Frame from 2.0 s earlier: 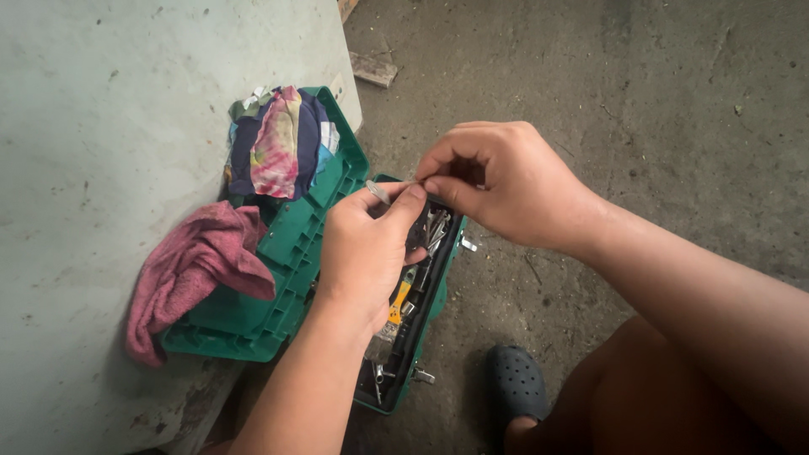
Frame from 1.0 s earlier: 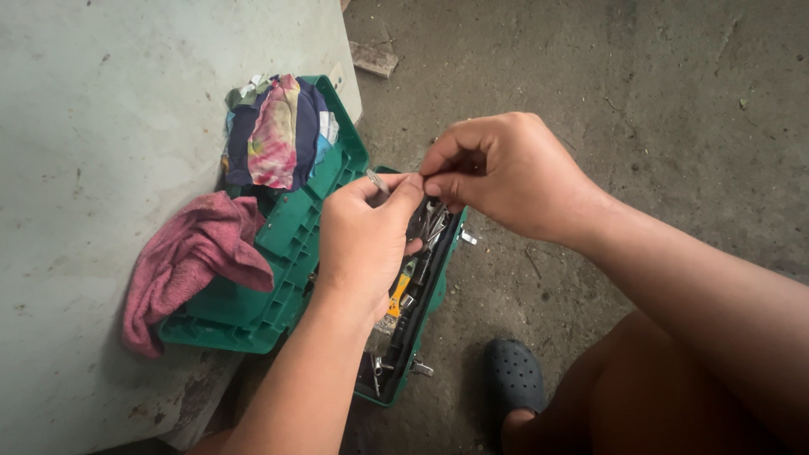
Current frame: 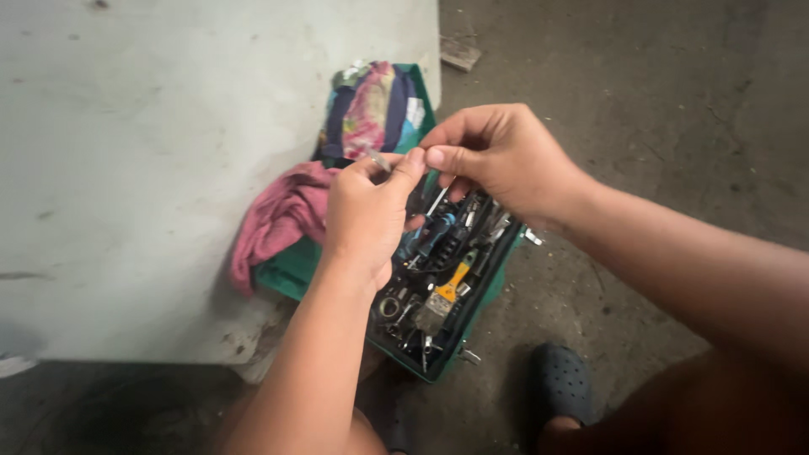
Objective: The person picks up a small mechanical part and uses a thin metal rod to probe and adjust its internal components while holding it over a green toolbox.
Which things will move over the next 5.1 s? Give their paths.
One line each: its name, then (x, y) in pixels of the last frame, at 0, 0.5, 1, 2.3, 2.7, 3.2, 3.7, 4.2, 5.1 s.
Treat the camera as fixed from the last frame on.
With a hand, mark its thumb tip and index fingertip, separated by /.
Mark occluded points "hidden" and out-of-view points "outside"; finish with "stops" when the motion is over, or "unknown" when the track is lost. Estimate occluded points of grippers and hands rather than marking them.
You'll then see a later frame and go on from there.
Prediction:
small black device with metal bracket and cable: (412, 197) (324, 202) (302, 238) (229, 294) (245, 280) (306, 219) (291, 208) stops
left hand: (416, 152)/(423, 170) (349, 176)/(354, 195) (331, 243)/(320, 259) (256, 292)/(248, 309) (274, 281)/(264, 296) (332, 220)/(320, 231) (316, 210)/(305, 221) (316, 222)/(305, 229) (313, 218)/(300, 220)
right hand: (430, 153)/(422, 152) (364, 176)/(363, 173) (334, 387)/(328, 351) (319, 336)/(301, 325) (334, 323)/(339, 316) (454, 265)/(469, 256) (465, 306)/(483, 302) (458, 318)/(477, 312) (451, 337)/(465, 351)

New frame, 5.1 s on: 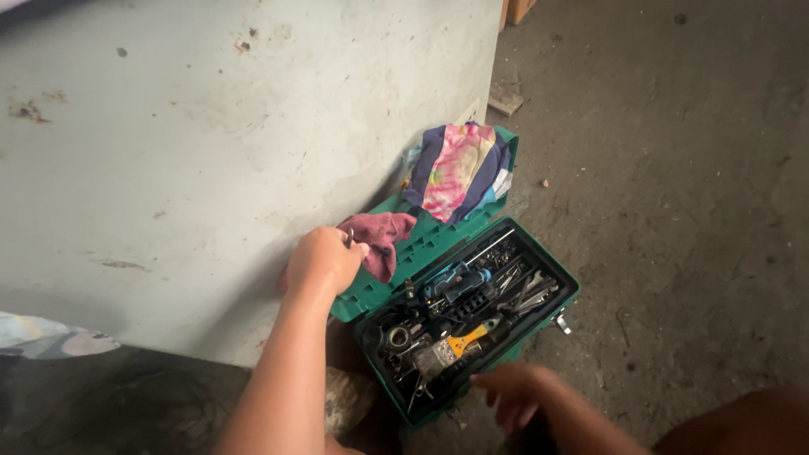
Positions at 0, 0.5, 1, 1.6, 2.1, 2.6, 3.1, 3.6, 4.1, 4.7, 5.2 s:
small black device with metal bracket and cable: (349, 240) (349, 251) (356, 256) (345, 265) (338, 266) (335, 259) (335, 262) (336, 249) (336, 243) (338, 242) (370, 234)
green toolbox: (449, 293) (448, 285) (451, 279) (450, 289) (441, 288) (433, 290) (423, 302) stops
pink rag: (375, 238) (375, 238) (375, 238) (375, 238) (375, 238) (375, 238) (375, 238) (375, 238) (375, 238) (399, 209) (539, 216)
left hand: (365, 249)/(351, 248) (366, 253)/(350, 255) (370, 260)/(358, 257) (370, 261)/(357, 265) (364, 260)/(350, 270) (360, 262)/(340, 270) (356, 263)/(336, 272) (354, 257)/(342, 260) (352, 252)/(338, 256) (357, 226)/(359, 234) (390, 211)/(392, 224)
right hand: (475, 376)/(487, 392) (522, 224)/(532, 219) (504, 221)/(512, 222) (499, 214)/(508, 213) (484, 205)/(489, 203) (474, 198)/(480, 203) (473, 205)/(490, 192) (465, 263)/(469, 250) (400, 290)/(404, 278) (433, 197)/(420, 192) (547, 192)/(544, 195)

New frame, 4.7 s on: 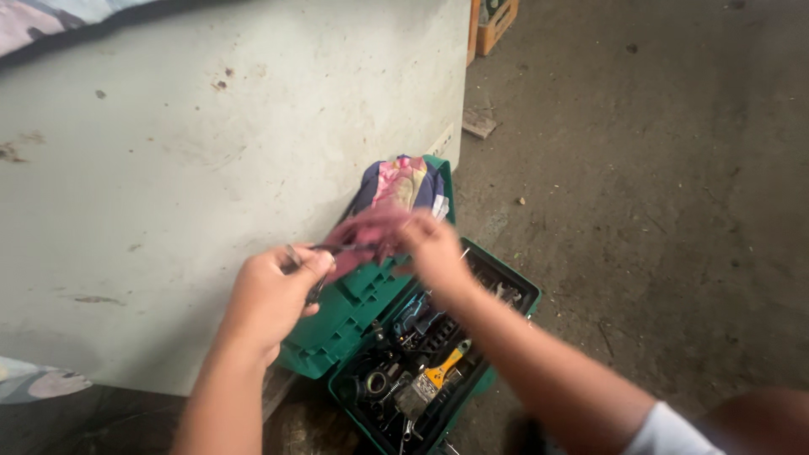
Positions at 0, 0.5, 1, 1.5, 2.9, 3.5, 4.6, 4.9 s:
small black device with metal bracket and cable: (307, 273) (338, 265) (344, 265) (351, 264) (384, 264) (378, 270) (381, 278) (374, 280)
pink rag: (370, 236) (513, 236) (482, 277) (487, 277) (512, 226) (476, 256) (485, 269) (485, 272)
left hand: (325, 257)/(330, 263) (357, 241)/(360, 253) (369, 250)/(367, 267) (382, 260)/(377, 273) (410, 266)/(397, 272) (405, 272)/(390, 278) (407, 283)/(393, 288) (398, 285)/(384, 291)
right hand: (404, 223)/(392, 219) (520, 213)/(518, 215) (490, 298)/(486, 287) (501, 271)/(503, 269) (519, 218)/(516, 212) (478, 271)/(490, 260) (471, 320)/(470, 307) (481, 300)/(476, 295)

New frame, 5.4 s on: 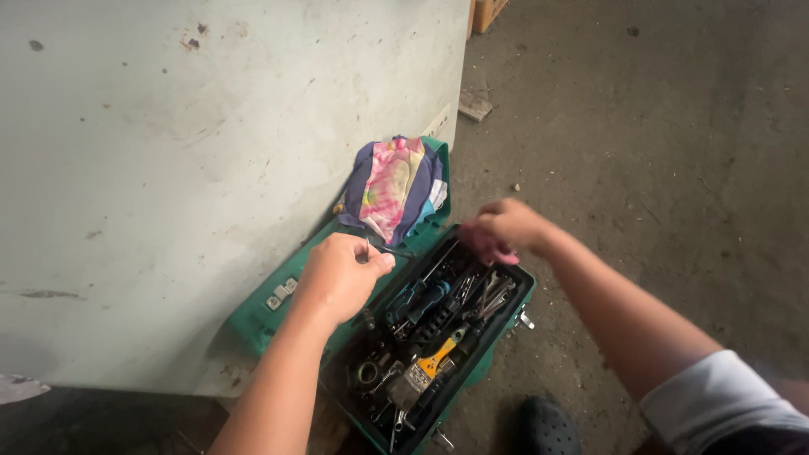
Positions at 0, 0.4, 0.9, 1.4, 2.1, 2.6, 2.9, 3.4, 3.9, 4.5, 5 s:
small black device with metal bracket and cable: (364, 255) (344, 250) (244, 230) (268, 241) (442, 250) (472, 266) (488, 269) (488, 257) (495, 254) (496, 248) (501, 255)
pink rag: (488, 243) (463, 278) (382, 256) (308, 256) stops
small metal screw: hidden hidden hidden hidden (484, 217) (505, 239) (519, 227) (508, 270) (520, 266) (522, 258) (528, 259)
left hand: (389, 260)/(375, 266) (369, 250)/(355, 258) (268, 200)/(279, 213) (280, 209)/(295, 219) (478, 215)/(483, 228) (495, 236)/(499, 246) (477, 229)/(500, 244) (470, 250)/(492, 227) (471, 243)/(482, 239) (497, 251)/(491, 237) (490, 247)/(492, 242)
right hand: (474, 223)/(472, 233) (436, 297)/(432, 298) (392, 178)/(377, 176) (365, 198)/(364, 180) (493, 232)/(491, 220) (514, 250)/(511, 234) (532, 238)/(530, 229) (523, 273)/(511, 267) (532, 269)/(517, 264) (541, 257)/(522, 253) (541, 264)/(527, 257)

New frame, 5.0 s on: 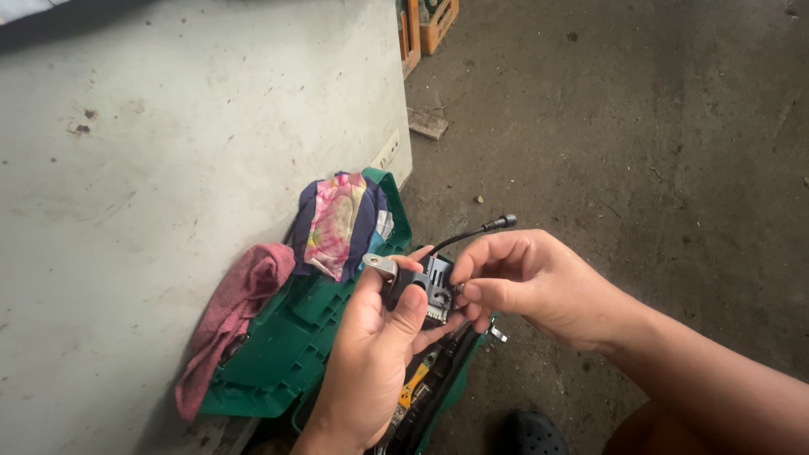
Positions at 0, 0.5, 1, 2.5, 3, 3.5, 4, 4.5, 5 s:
small black device with metal bracket and cable: (429, 288) (430, 292) (428, 293) (412, 283) (411, 285) (412, 286) (417, 291) stops
small metal screw: (459, 288) (463, 291) (457, 290) (436, 285) (433, 286) hidden hidden hidden hidden
left hand: (414, 283)/(422, 276) (411, 285)/(422, 276) (413, 279)/(429, 261) (429, 291)/(420, 267) (432, 291)/(415, 267) (438, 293)/(420, 266) (446, 302)/(422, 279) stops
right hand: (470, 292)/(460, 286) (474, 298)/(465, 289) (469, 298)/(457, 289) (451, 296)/(444, 280) (447, 300)/(443, 284) (447, 300)/(454, 283) (456, 310)/(460, 296) (460, 317)/(467, 301) (464, 318)/(465, 302)

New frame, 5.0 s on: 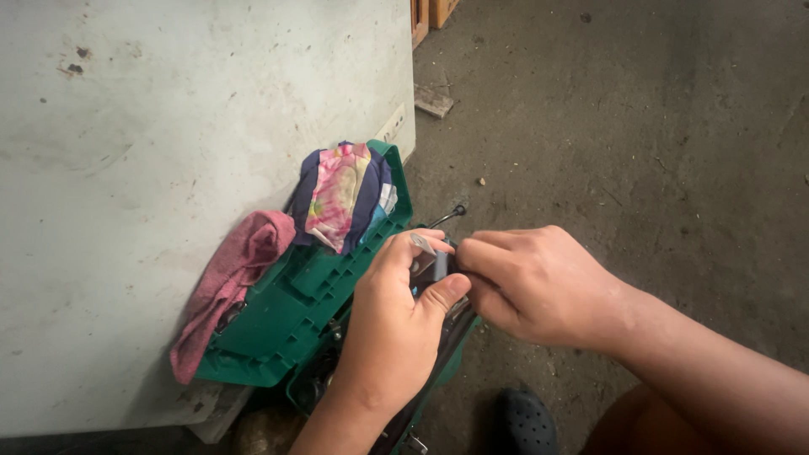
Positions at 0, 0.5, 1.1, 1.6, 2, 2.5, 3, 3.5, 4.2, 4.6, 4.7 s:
small black device with metal bracket and cable: (436, 264) (433, 265) (432, 267) (417, 261) (420, 258) (424, 262) (359, 264) (352, 261) (344, 258) (337, 262) (335, 262)
yellow-handled paintbrush: (410, 358) (410, 358) (410, 358) (410, 358) (410, 358) (410, 358) (410, 358) (410, 358) (410, 358) (405, 352) (389, 362)
left hand: (466, 277)/(441, 250) (462, 278)/(438, 251) (461, 280)/(436, 252) (440, 263)/(424, 252) (406, 241)/(415, 236) (410, 243)/(418, 241) (340, 236)/(350, 242) (354, 241)/(344, 236) (350, 240)/(338, 234) (345, 244)/(334, 235) (344, 244)/(333, 236)
right hand: (479, 291)/(481, 275) (474, 291)/(476, 275) (465, 290)/(468, 275) (459, 261)/(478, 275) (428, 305)/(423, 221) (436, 303)/(424, 229) (483, 226)/(472, 236) (480, 291)/(463, 278) (414, 379)/(394, 365) (418, 367)/(389, 361) (424, 363)/(392, 356)

